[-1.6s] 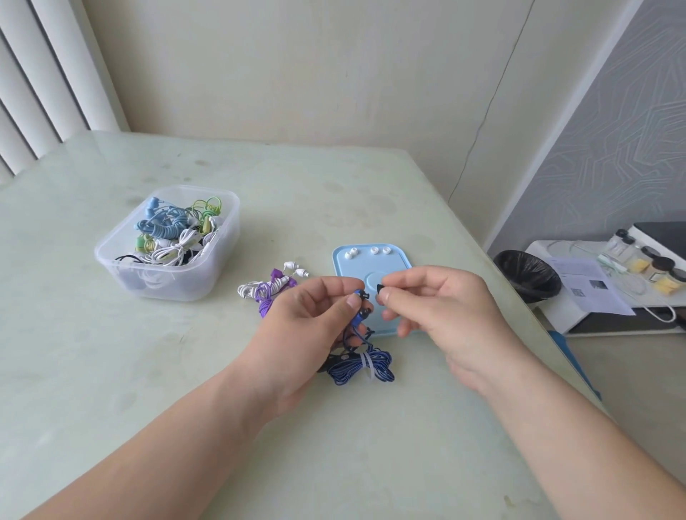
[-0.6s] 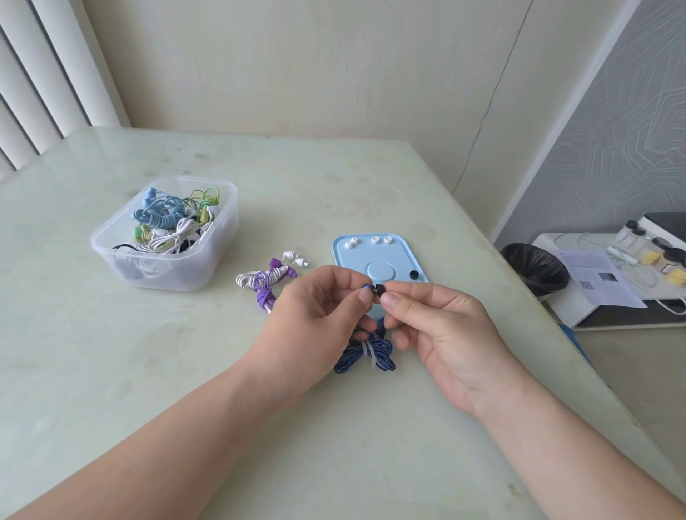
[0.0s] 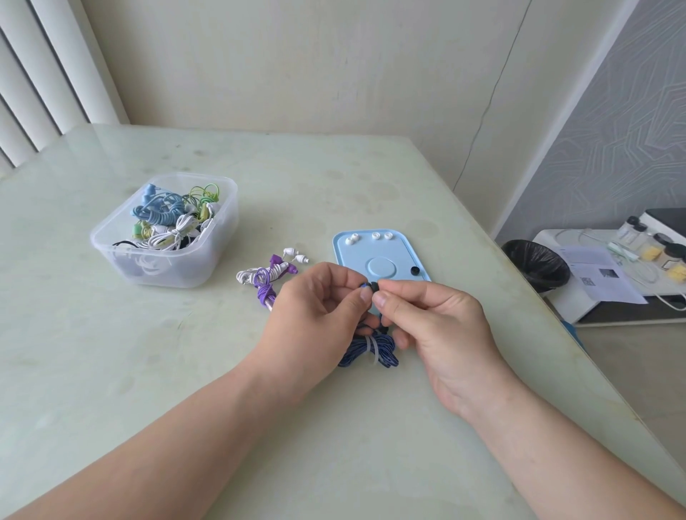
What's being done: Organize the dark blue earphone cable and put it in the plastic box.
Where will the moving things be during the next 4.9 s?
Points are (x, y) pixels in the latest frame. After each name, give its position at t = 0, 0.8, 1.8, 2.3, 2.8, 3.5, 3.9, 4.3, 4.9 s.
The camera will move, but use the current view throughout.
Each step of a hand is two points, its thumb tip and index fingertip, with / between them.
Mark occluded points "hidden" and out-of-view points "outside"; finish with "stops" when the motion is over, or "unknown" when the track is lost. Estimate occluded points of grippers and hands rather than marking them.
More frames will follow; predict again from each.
dark blue earphones: (369, 345) (373, 351) (371, 355) (373, 358) (375, 356) (376, 351) (375, 354) (376, 354) (369, 361)
black ear tip: (374, 286) (384, 286) (388, 290) (388, 292) (383, 292) stops
left hand: (363, 293)/(364, 295) (374, 300)/(372, 294) (376, 303)/(377, 301) (377, 303)/(378, 304) (377, 304)/(370, 304) (372, 302)/(370, 297) (375, 302)/(374, 298) (375, 306)/(374, 299) (365, 293)/(374, 300)
right hand: (377, 302)/(378, 288) (388, 298)/(387, 288) (396, 302)/(394, 291) (394, 300)/(391, 295) (393, 296)/(389, 294) (397, 297)/(390, 294) (396, 295)/(394, 284) (396, 297)/(388, 286) (396, 295)/(391, 280)

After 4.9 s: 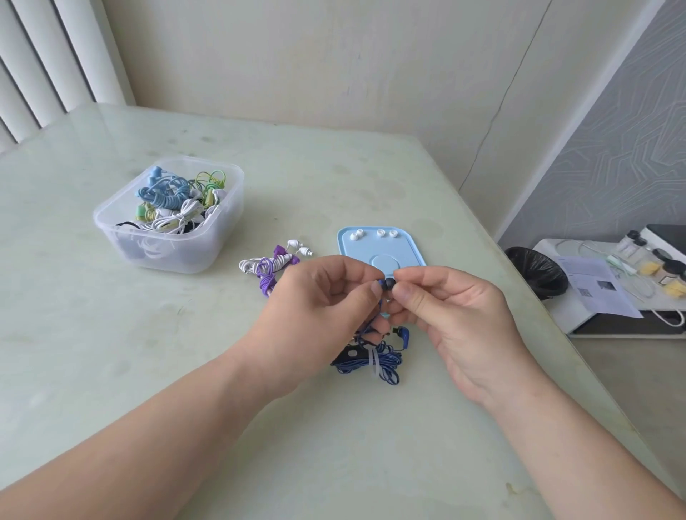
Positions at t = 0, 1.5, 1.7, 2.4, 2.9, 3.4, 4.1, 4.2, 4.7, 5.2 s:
dark blue earphones: (370, 357) (366, 353) (367, 350) (378, 346) (357, 342) (360, 337) (365, 341) stops
black ear tip: (419, 269) (419, 269) (419, 269) (419, 269) (419, 269) (395, 267) (388, 286) stops
left hand: (370, 288)/(379, 296) (372, 285)/(368, 296) (372, 289)/(365, 295) (389, 324)/(393, 305) (372, 290)/(376, 281) (366, 290)/(366, 280) (374, 299)/(375, 292) stops
right hand: (401, 292)/(397, 277) (397, 334)/(393, 332) (403, 334)/(404, 335) (399, 309)/(388, 312) (431, 256)/(422, 260) (401, 273)/(400, 264) (394, 296)/(390, 287) stops

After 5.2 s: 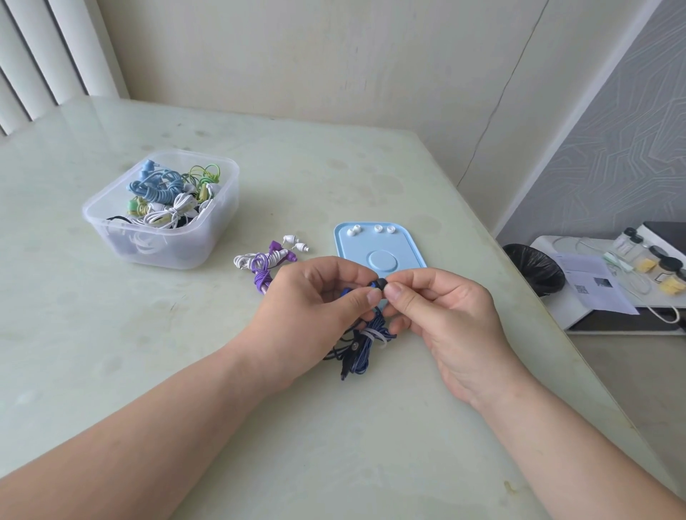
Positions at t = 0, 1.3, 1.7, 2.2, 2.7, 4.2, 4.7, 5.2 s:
right hand: (389, 293)/(387, 288) (390, 291)/(391, 282) (388, 292)/(391, 283) (392, 295)/(390, 285) (387, 294)/(387, 290) (386, 300)/(387, 300) (392, 294)/(391, 290) (393, 294)/(391, 274)

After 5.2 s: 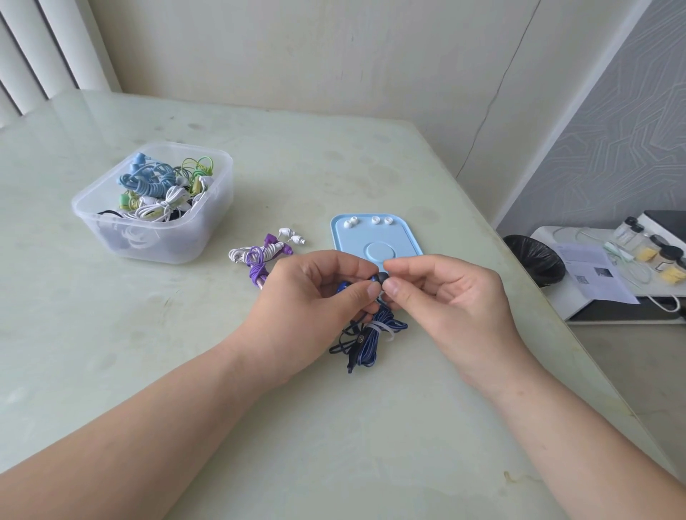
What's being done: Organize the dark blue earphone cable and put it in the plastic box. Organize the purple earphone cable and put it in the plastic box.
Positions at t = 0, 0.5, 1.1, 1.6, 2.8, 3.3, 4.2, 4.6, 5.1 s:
dark blue earphones: (368, 333) (367, 339) (365, 336) (365, 334) (322, 212) (158, 153) (189, 187) (155, 195) (155, 195)
purple earphones: (263, 258) (263, 258) (263, 258) (263, 258) (263, 258) (263, 258) (263, 258) (264, 270) (291, 122)
black ear tip: (383, 278) (379, 283) (367, 271) (366, 262) hidden hidden hidden hidden hidden
left hand: (369, 290)/(372, 280) (366, 292)/(378, 284) (365, 284)/(373, 266) (362, 275)/(366, 261) (313, 194)/(331, 223) (162, 167)/(152, 178) (155, 178)/(170, 191) (262, 275)/(282, 276) (305, 124)/(279, 123)
right hand: (391, 285)/(388, 265) (393, 286)/(382, 277) (391, 284)/(372, 268) (380, 289)/(382, 252) (320, 191)/(326, 183) (232, 153)/(225, 167) (319, 196)/(303, 188) (327, 245)/(318, 253) (318, 230)/(327, 201)

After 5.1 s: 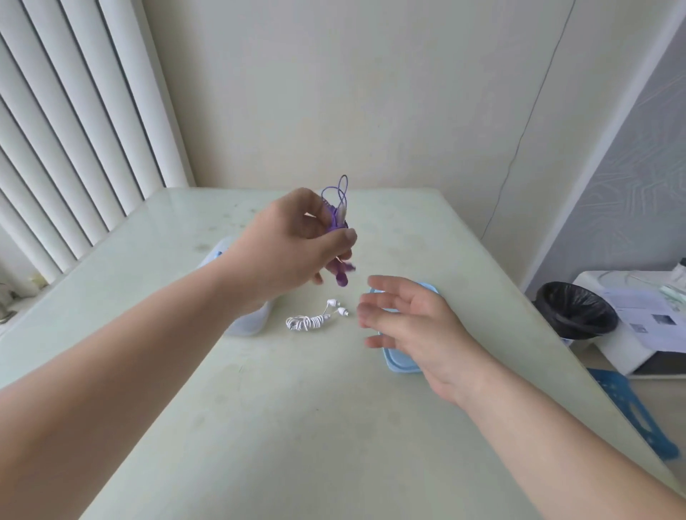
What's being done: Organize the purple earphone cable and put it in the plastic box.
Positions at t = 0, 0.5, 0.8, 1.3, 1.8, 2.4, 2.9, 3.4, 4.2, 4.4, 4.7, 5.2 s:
purple earphones: (340, 238) (355, 312) (378, 340) (379, 369) (380, 367) (381, 364) (362, 348) (360, 346) (373, 360) (373, 358) stops
white ear tip: (389, 290) (389, 290) (389, 290) (389, 290) (389, 290) (389, 290) (389, 290) (389, 290) (392, 317) (393, 317) (389, 315) (381, 315)
left hand: (349, 236)/(330, 234) (377, 325)/(376, 307) (388, 324)/(388, 324) (387, 345)/(400, 337) (381, 337)/(388, 335) (385, 331)/(391, 329) (364, 315)/(373, 316) (364, 315)/(371, 310) (378, 326)/(386, 323) (377, 323)/(381, 320) (376, 323)/(382, 320) (372, 319)/(378, 319)
right hand: (360, 310)/(366, 284) (393, 327)/(386, 312) (401, 330)/(405, 321) (395, 354)/(403, 333) (401, 343)/(398, 331) (400, 346)/(398, 338) (399, 287)/(393, 288) (397, 284)/(391, 288) (396, 326)/(393, 320) (395, 327)/(392, 322) (392, 326)/(390, 320) (386, 328)/(381, 319)

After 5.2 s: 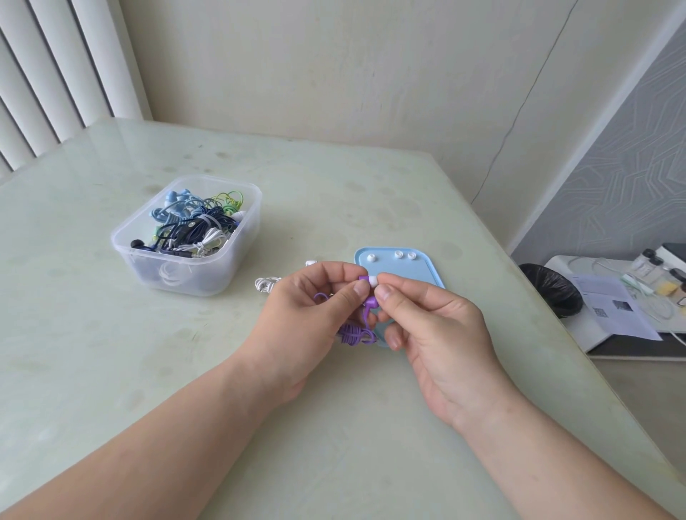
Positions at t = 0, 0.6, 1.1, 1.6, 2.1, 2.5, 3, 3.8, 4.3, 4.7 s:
purple earphones: (356, 329) (358, 333) (358, 334) (358, 333) (360, 337) (358, 335) (354, 335) (341, 317) (352, 332) (353, 332)
white ear tip: (373, 281) (382, 283) (381, 284) (374, 284) (380, 288) (380, 288) (378, 286) (350, 264) (368, 281) (369, 280)
white ear tip: (371, 257) (371, 257) (371, 257) (371, 257) (371, 257) (371, 257) (371, 257) (380, 274) (387, 287) (381, 287)
left hand: (362, 285)/(368, 286) (364, 291)/(372, 288) (364, 292)/(372, 289) (362, 291)/(370, 290) (367, 297)/(374, 294) (366, 295)/(373, 291) (372, 303)/(377, 289) (352, 285)/(347, 269) (370, 303)/(362, 276) (372, 302)/(363, 278)
right hand: (378, 296)/(373, 286) (385, 295)/(382, 290) (383, 299)/(379, 295) (382, 296)/(377, 296) (389, 293)/(383, 285) (395, 288)/(389, 274) (390, 286)/(385, 286) (383, 252)/(375, 259) (390, 295)/(383, 288) (389, 298)/(383, 289)

